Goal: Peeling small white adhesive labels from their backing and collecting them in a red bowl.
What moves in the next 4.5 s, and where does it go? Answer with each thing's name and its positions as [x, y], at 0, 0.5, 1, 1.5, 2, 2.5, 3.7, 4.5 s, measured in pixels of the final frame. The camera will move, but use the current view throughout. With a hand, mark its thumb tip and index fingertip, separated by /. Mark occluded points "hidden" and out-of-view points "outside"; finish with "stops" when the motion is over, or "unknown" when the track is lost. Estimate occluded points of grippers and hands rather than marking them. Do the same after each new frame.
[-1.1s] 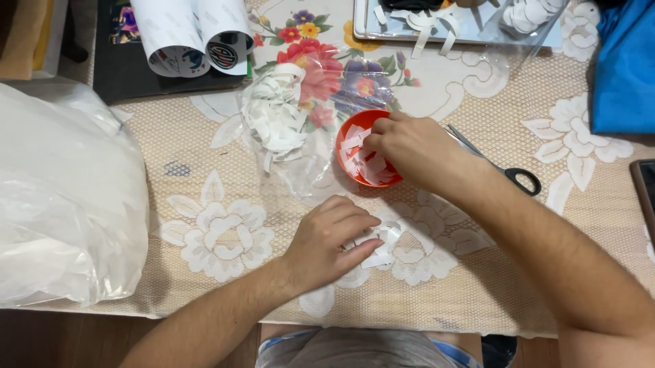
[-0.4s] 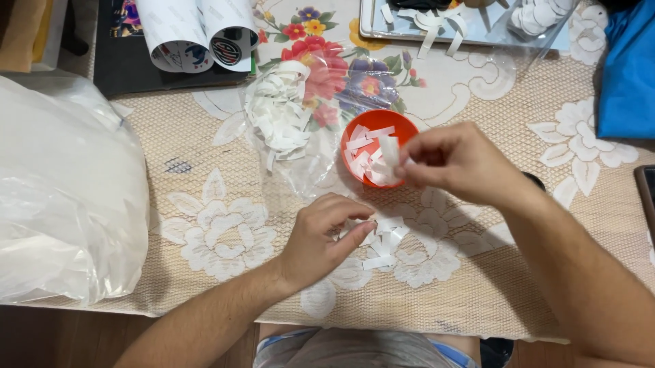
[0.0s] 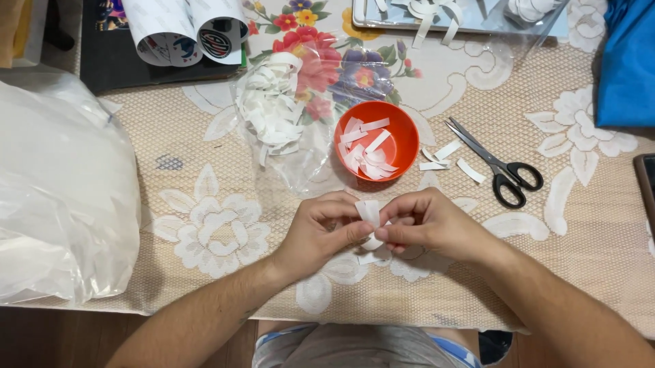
bunch of white label strips: [369, 221] [362, 215] [355, 210] hidden hidden hidden hidden hidden
single white label strip: hidden hidden hidden hidden hidden [390, 168] hidden [449, 180]
left hand: [378, 232]/[378, 222] [357, 208]/[360, 207] [356, 212]/[356, 204] [366, 228]/[367, 213] [361, 225]/[366, 217] [362, 224]/[369, 215] [339, 199]/[339, 177] [377, 245]/[373, 208]
right hand: [379, 237]/[374, 230] [390, 224]/[375, 209] [394, 214]/[381, 203] [390, 144]/[379, 147] [386, 137]/[388, 140] [406, 174]/[396, 153] [380, 165]/[370, 160] [377, 240]/[376, 210]

